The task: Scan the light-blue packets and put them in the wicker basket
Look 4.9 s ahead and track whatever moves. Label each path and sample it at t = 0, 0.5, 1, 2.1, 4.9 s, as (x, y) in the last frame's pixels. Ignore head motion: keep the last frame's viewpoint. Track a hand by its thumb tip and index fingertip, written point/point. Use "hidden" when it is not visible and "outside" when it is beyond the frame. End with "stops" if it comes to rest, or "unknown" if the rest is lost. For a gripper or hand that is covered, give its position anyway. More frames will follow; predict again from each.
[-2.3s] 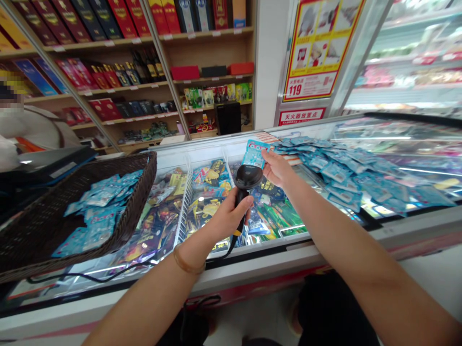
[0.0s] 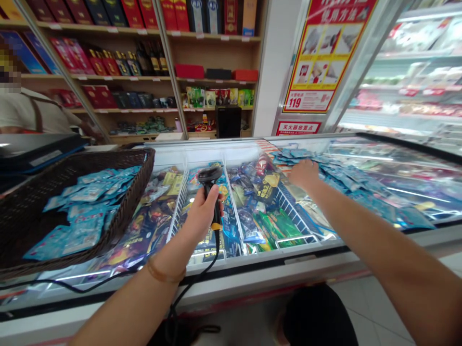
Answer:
black handheld barcode scanner: (211, 185) (214, 187) (227, 192) (244, 195) (219, 188)
light-blue packet: hidden (252, 179) (257, 179) (254, 163) hidden
left hand: (221, 184)/(217, 191) (225, 188)/(221, 195) (237, 195)/(232, 201) (251, 206)/(245, 211) (228, 191)/(226, 198)
right hand: (286, 175)/(287, 173) (247, 173)/(250, 176) (254, 175)/(257, 174) (254, 162)/(257, 161) (257, 165)/(257, 163)

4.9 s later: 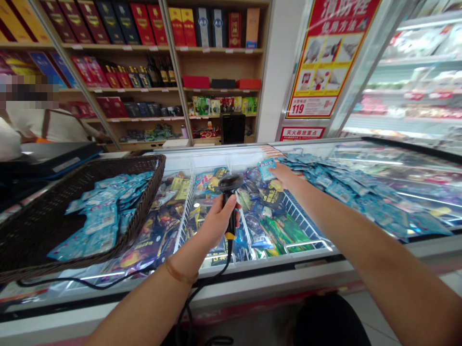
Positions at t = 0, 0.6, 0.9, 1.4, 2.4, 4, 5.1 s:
black handheld barcode scanner: (230, 192) (244, 196) (245, 197) (236, 194) (115, 197) (225, 189) (248, 196)
light-blue packet: (267, 169) (252, 167) (252, 166) (248, 173) hidden hidden hidden
left hand: (239, 195)/(236, 202) (253, 206)/(248, 208) (255, 206)/(249, 208) (245, 199)/(239, 205) (124, 186)/(134, 198) (235, 194)/(232, 200) (257, 209)/(250, 213)
right hand: (263, 170)/(263, 168) (252, 165)/(256, 171) (253, 165)/(254, 168) (246, 171)/(250, 176) (181, 169)/(179, 168) (253, 165)/(259, 167) (253, 161)/(255, 167)

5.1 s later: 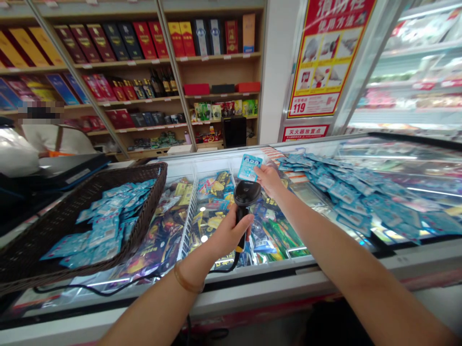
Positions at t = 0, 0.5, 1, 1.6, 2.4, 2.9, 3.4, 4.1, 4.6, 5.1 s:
black handheld barcode scanner: (245, 201) (171, 194) (89, 216) (217, 190) (221, 194) (222, 198) (229, 201) (248, 204) (249, 206) (239, 202)
light-blue packet: (250, 168) (220, 177) hidden hidden hidden hidden hidden hidden hidden hidden
light-blue packet: hidden hidden hidden hidden (288, 164) (246, 190) (249, 182) (254, 170) (256, 168) (254, 171)
left hand: (254, 214)/(248, 217) (179, 190)/(183, 200) (95, 208)/(114, 218) (223, 190)/(224, 198) (231, 198)/(229, 204) (231, 201)/(229, 206) (239, 205)/(236, 211) (256, 219)/(250, 223) (256, 219)/(251, 223) (246, 209)/(241, 215)
right hand: (250, 165)/(253, 171) (220, 174)/(225, 177) (155, 167)/(159, 167) (262, 174)/(259, 170) (295, 170)/(294, 167) (246, 184)/(250, 186) unknown

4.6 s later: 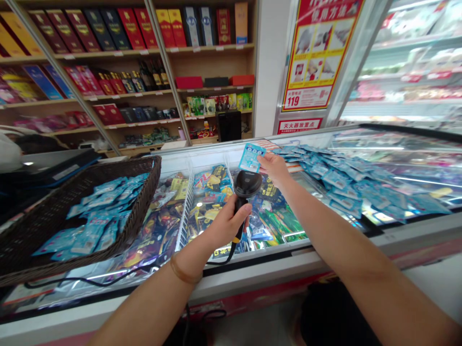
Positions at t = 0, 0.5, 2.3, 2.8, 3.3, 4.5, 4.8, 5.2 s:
black handheld barcode scanner: (245, 192) (235, 188) (216, 181) (220, 185) (237, 189) (251, 193) (231, 187) (88, 192)
light-blue packet: hidden hidden (269, 167) (251, 178) (256, 170) (255, 162) (252, 168) (169, 172)
left hand: (252, 204)/(248, 210) (242, 194)/(238, 202) (223, 183)/(224, 191) (227, 185)/(227, 193) (243, 194)/(241, 203) (262, 208)/(253, 209) (239, 190)/(235, 198) (90, 185)/(115, 197)
right hand: (253, 154)/(257, 161) (248, 159)/(253, 165) (264, 175)/(269, 174) (248, 178)/(255, 171) (251, 169)/(257, 165) (257, 159)/(256, 162) (247, 162)/(254, 168) (169, 166)/(174, 167)

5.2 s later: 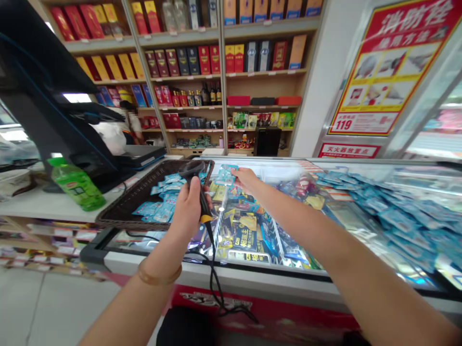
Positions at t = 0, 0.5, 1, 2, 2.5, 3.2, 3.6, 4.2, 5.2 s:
black handheld barcode scanner: (194, 179) (221, 182) (274, 189) (277, 195) (293, 200) (298, 203) (299, 204) (243, 180) (274, 191)
light-blue packet: hidden hidden hidden (289, 195) (301, 180) (302, 177) (302, 177) (253, 177) hidden
left hand: (202, 175)/(203, 185) (229, 181)/(227, 189) (282, 191)/(277, 199) (287, 198)/(280, 205) (301, 207)/(292, 214) (308, 219)/(298, 218) (308, 220)/(299, 219) (256, 183)/(249, 190) (287, 196)/(278, 202)
right hand: (227, 170)/(231, 171) (249, 184)/(247, 180) (342, 193)/(347, 186) (284, 201)/(292, 192) (296, 182)/(303, 179) (304, 174)/(306, 178) (304, 175)/(305, 178) (252, 169)/(257, 174) (335, 200)/(336, 194)

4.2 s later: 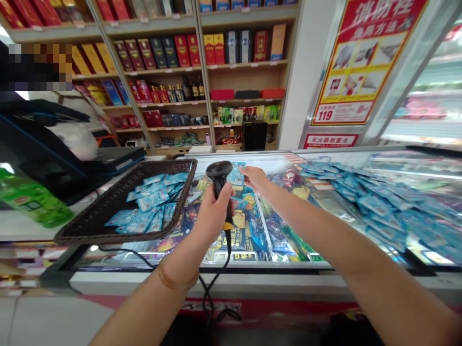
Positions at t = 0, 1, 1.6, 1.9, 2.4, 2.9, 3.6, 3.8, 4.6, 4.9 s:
black handheld barcode scanner: (220, 181) (256, 189) (258, 194) (260, 196) (267, 198) (271, 200) (278, 202) (278, 202) (261, 196) (198, 188)
light-blue packet: hidden hidden hidden (274, 185) (283, 178) (283, 177) (282, 174) (283, 173) (274, 181) (221, 174)
left hand: (234, 183)/(228, 190) (269, 193)/(261, 199) (270, 201)/(262, 205) (272, 202)/(263, 206) (277, 207)/(269, 211) (280, 210)/(272, 214) (286, 215)/(277, 217) (288, 216)/(277, 217) (273, 202)/(264, 207) (212, 188)/(207, 196)
right hand: (234, 168)/(240, 172) (318, 192)/(319, 186) (298, 198)/(297, 196) (266, 190)/(271, 187) (276, 183)/(285, 176) (278, 183)/(286, 182) (281, 173)/(281, 174) (283, 171)/(282, 173) (269, 177)/(275, 182) (219, 171)/(225, 173)

